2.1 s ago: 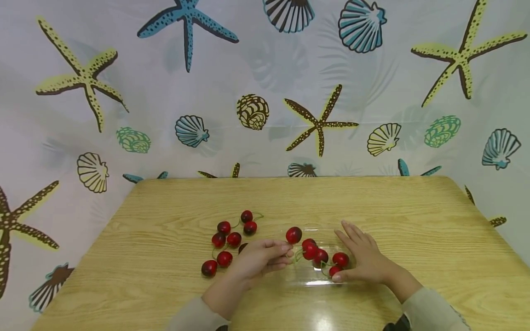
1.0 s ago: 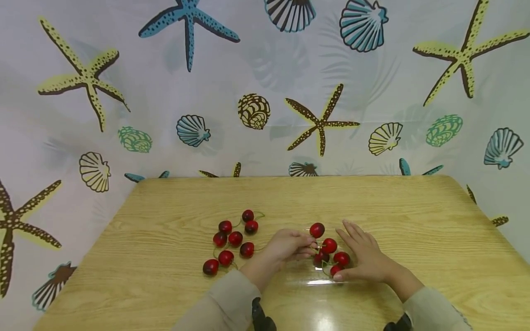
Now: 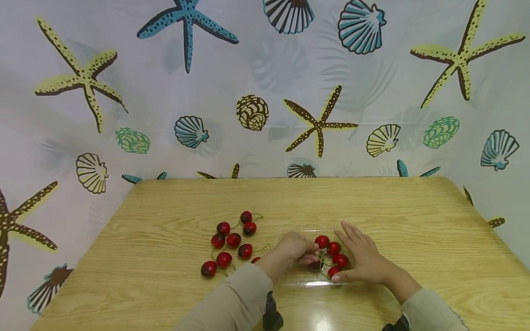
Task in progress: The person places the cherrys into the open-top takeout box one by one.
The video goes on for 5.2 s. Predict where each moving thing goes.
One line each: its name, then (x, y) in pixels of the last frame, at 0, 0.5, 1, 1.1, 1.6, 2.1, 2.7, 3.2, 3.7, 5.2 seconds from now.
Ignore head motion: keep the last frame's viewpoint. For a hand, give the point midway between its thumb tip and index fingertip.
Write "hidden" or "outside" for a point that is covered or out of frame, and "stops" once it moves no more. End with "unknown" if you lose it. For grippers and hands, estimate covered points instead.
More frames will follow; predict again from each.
left hand: (300, 239) (299, 238) (291, 235) (289, 235) (271, 231) (251, 231) (228, 229) (209, 226) (200, 231) (201, 247)

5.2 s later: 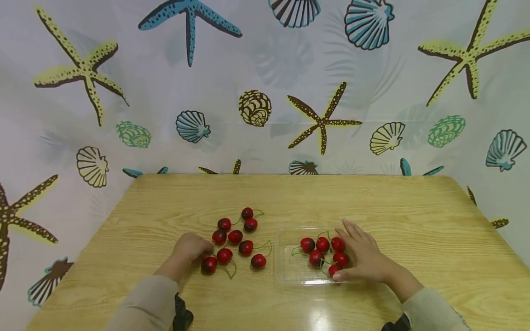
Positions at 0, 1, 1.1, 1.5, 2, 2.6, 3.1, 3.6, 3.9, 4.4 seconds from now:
pair of red cherries: (227, 237) (215, 230) (215, 229) (217, 226) (230, 226) (250, 227) (267, 231) (283, 236) (290, 242) (298, 251)
left hand: (202, 243) (195, 232) (195, 231) (197, 226) (207, 223) (224, 224) (238, 226) (252, 229) (258, 232) (267, 237)

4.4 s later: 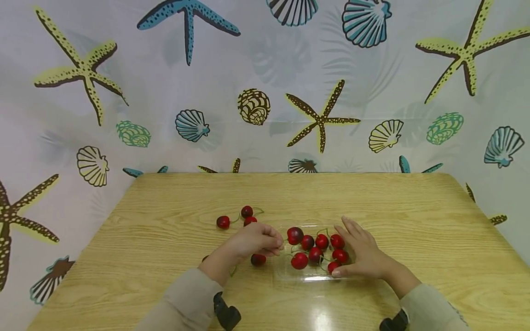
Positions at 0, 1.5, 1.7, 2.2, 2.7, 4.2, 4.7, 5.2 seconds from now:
pair of red cherries: (297, 248) (317, 261) (319, 261) (324, 259) stops
left hand: (267, 235) (287, 238) (289, 238) (294, 236) (293, 229) (248, 222) (237, 231) (225, 245)

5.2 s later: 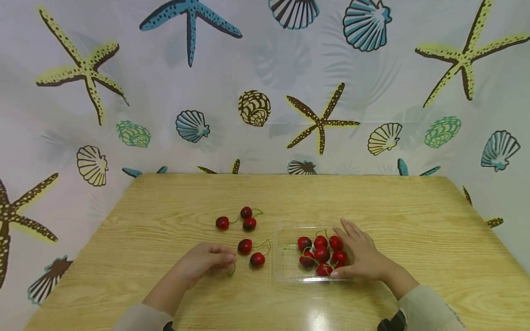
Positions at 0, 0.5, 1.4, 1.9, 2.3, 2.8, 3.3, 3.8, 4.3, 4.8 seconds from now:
pair of red cherries: (216, 258) (216, 258) (217, 252) (217, 251) (214, 251) (215, 243) (235, 238) (257, 236) (277, 238) (289, 246)
left hand: (225, 246) (220, 258) (206, 258) (205, 261) (203, 256) (202, 247) (216, 242) (233, 237) (249, 235) (260, 237)

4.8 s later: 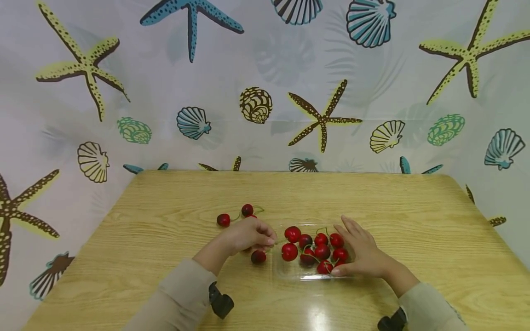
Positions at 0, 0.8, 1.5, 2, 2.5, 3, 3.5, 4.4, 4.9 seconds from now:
pair of red cherries: (291, 244) (300, 256) (305, 262) (305, 264) (298, 268) stops
left hand: (261, 235) (271, 238) (278, 243) (281, 241) (282, 237) (278, 224) (261, 213) (255, 227) (255, 231)

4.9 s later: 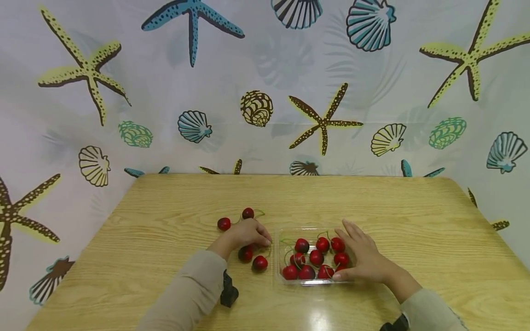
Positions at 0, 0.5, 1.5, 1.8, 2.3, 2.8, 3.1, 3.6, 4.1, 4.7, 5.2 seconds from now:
pair of red cherries: (253, 258) (252, 262) (253, 250) (260, 247) (278, 248) (293, 248) (302, 251) (311, 254) (320, 254) (323, 259) (323, 260)
left hand: (256, 234) (251, 235) (249, 220) (255, 216) (269, 216) (281, 218) (287, 220) (293, 223) (299, 224) stops

